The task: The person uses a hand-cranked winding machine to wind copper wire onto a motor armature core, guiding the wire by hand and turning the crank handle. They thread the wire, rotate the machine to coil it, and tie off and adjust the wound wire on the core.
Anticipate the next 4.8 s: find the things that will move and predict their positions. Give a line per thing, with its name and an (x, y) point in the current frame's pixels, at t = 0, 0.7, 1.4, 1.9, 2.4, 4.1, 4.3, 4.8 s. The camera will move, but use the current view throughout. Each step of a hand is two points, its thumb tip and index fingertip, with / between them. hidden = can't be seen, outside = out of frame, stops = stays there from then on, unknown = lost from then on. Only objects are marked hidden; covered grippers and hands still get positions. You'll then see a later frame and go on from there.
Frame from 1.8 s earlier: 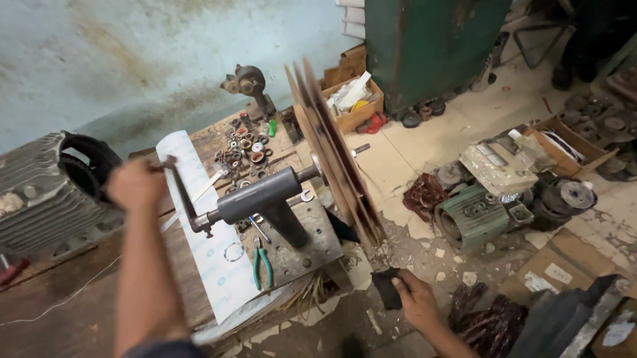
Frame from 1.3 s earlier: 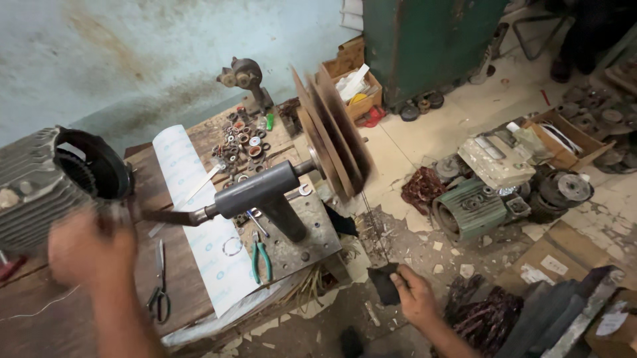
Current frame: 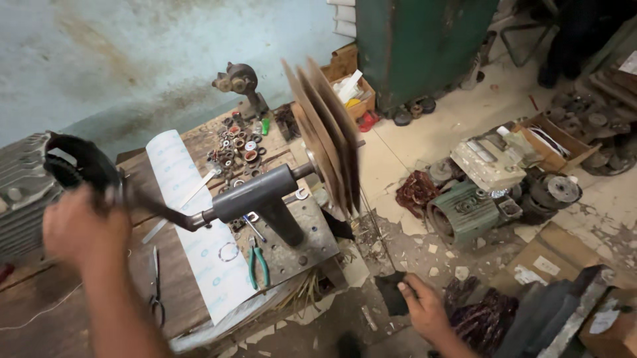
metal crank handle: (151, 204) (157, 201) (162, 244) (203, 252) (198, 218) stops
wooden coil former: (326, 139) (325, 141) (344, 163) (331, 154) (333, 146) stops
black cloth pad: (392, 292) (390, 295) (384, 294) (400, 330) (403, 341) (355, 241) (361, 242) (365, 254)
copper wire: (380, 239) (381, 245) (378, 255) (385, 283) (376, 278) hidden hidden (370, 206)
left hand: (115, 207)/(105, 210) (121, 200)/(113, 200) (128, 265)/(124, 272) (212, 290)/(204, 290) (249, 273)/(233, 263) (344, 218)/(342, 208) (353, 249)/(348, 232) (380, 238)/(374, 224)
right hand: (400, 286)/(401, 282) (400, 289)/(403, 282) (393, 288)/(394, 285) (399, 315)/(398, 306) (397, 330)/(396, 321) (362, 250)/(363, 243) (373, 256)/(374, 249) (376, 252)/(368, 240)

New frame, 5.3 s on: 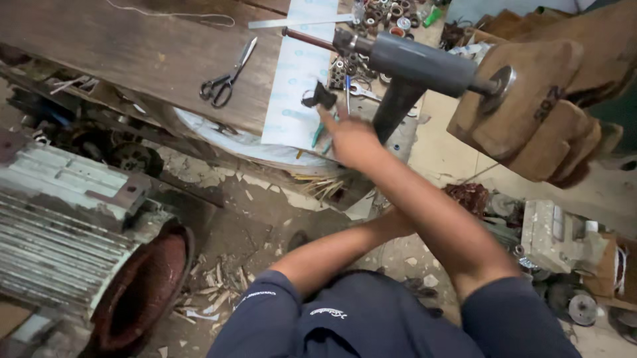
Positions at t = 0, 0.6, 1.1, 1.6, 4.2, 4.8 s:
green-handled pliers: (320, 132) (320, 132) (334, 116) (330, 115) hidden (477, 242)
copper wire: (480, 173) (467, 191) (472, 193) (461, 195) (429, 249) (435, 232)
left hand: (447, 211)/(452, 191) (437, 212)/(445, 190) (437, 204)/(448, 194) (435, 207)/(443, 198) (438, 223)/(451, 207) (435, 220)/(451, 205)
right hand: (336, 142)/(319, 118) (339, 187)/(342, 162) (316, 136)/(323, 117) (321, 122)/(332, 123) unknown

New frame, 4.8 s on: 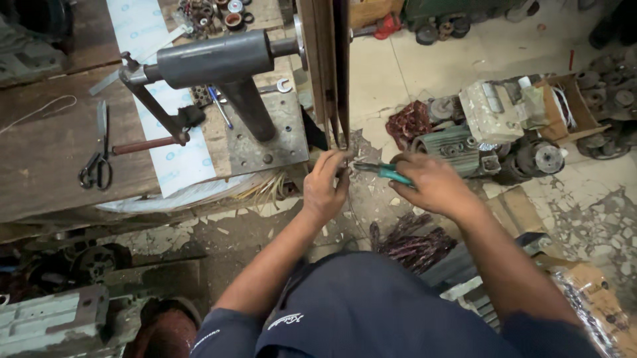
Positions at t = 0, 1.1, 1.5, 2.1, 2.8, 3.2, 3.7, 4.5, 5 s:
green-handled pliers: (386, 173) (382, 167) (372, 166) (372, 165) (380, 174) (356, 204) (412, 151) (261, 203) (206, 148)
copper wire: (350, 184) (349, 180) (348, 180) (348, 180) (346, 184) (350, 170) (343, 154) (352, 158) (346, 157)
left hand: (346, 173)/(349, 153) (347, 171)/(348, 149) (346, 170)/(347, 148) (347, 168)/(347, 146) (346, 173)/(346, 147) (345, 174)/(347, 149) (336, 168)/(337, 158) (344, 183)/(345, 160) (340, 181)/(338, 161)
right hand: (396, 186)/(400, 175) (393, 179)/(395, 167) (388, 173)/(390, 164) (372, 173)/(382, 157) (377, 183)/(374, 182) (355, 210)/(350, 202) (402, 163)/(406, 157) (286, 230)/(285, 206) (300, 193)/(301, 177)

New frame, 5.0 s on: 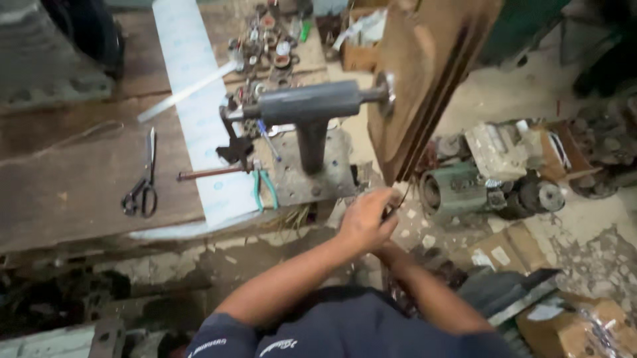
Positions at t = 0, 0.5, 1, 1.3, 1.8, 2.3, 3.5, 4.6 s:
copper wire: (404, 194) (410, 210) (479, 92) outside outside outside outside outside
left hand: (397, 216)/(397, 197) (413, 234)/(409, 222) (422, 87)/(433, 24) (469, 6)/outside outside outside outside outside
right hand: (339, 225)/(338, 209) (437, 153)/(424, 133) (481, 110)/(487, 102) outside outside outside outside outside

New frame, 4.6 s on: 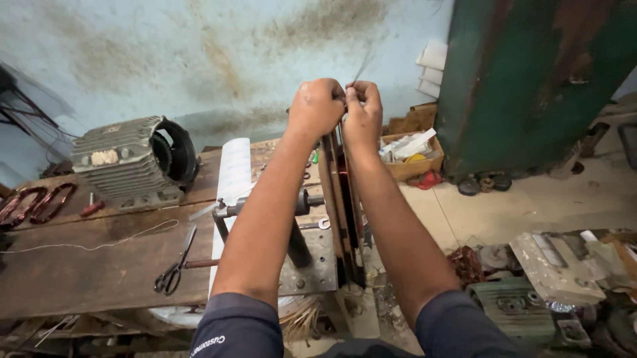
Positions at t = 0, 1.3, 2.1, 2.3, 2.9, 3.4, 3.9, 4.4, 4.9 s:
copper wire: (353, 82) (355, 81) (342, 112) stops
left hand: (343, 95)/(339, 96) (337, 113)/(342, 110) (335, 126)/(333, 124) stops
right hand: (351, 86)/(350, 87) outside (368, 175)/(365, 172) (370, 218)/(366, 211) (366, 192)/(369, 187) (383, 182)/(394, 168) (432, 201)/(432, 196) (449, 220)/(448, 225) (360, 169)/(361, 162)

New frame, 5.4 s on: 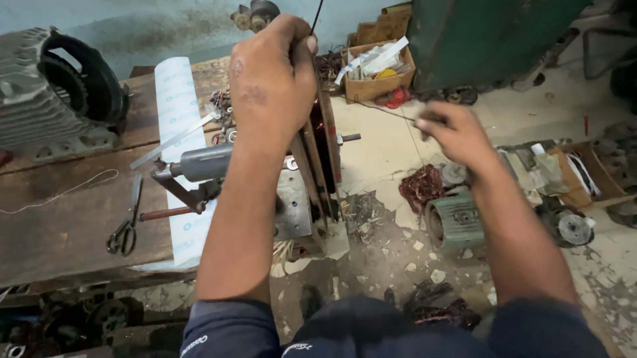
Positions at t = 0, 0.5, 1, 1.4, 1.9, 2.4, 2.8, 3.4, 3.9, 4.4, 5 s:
copper wire: (317, 18) (318, 9) (317, 14) (320, 14) outside (327, 12) (327, 3) outside (371, 7) (377, 18) (321, 15)
left hand: (305, 39)/(305, 39) (306, 35)/(304, 36) (306, 33)/(306, 33) (310, 32)/(308, 33) (305, 33)/(305, 33) (305, 54)/(307, 51) (310, 41)/(307, 36) (328, 23)/(329, 17) (328, 30)/(335, 21) (349, 38)/(355, 22) (287, 35)/(287, 28)
right hand: (421, 127)/(420, 124) (466, 123)/(466, 115) (347, 90)/(341, 87) (413, 106)/(405, 100) (489, 180)/(490, 177) (338, 104)/(336, 86) (324, 41)/(323, 35) (325, 35)/(324, 31) (329, 33)/(326, 26) (341, 52)/(338, 41) (320, 33)/(321, 14)

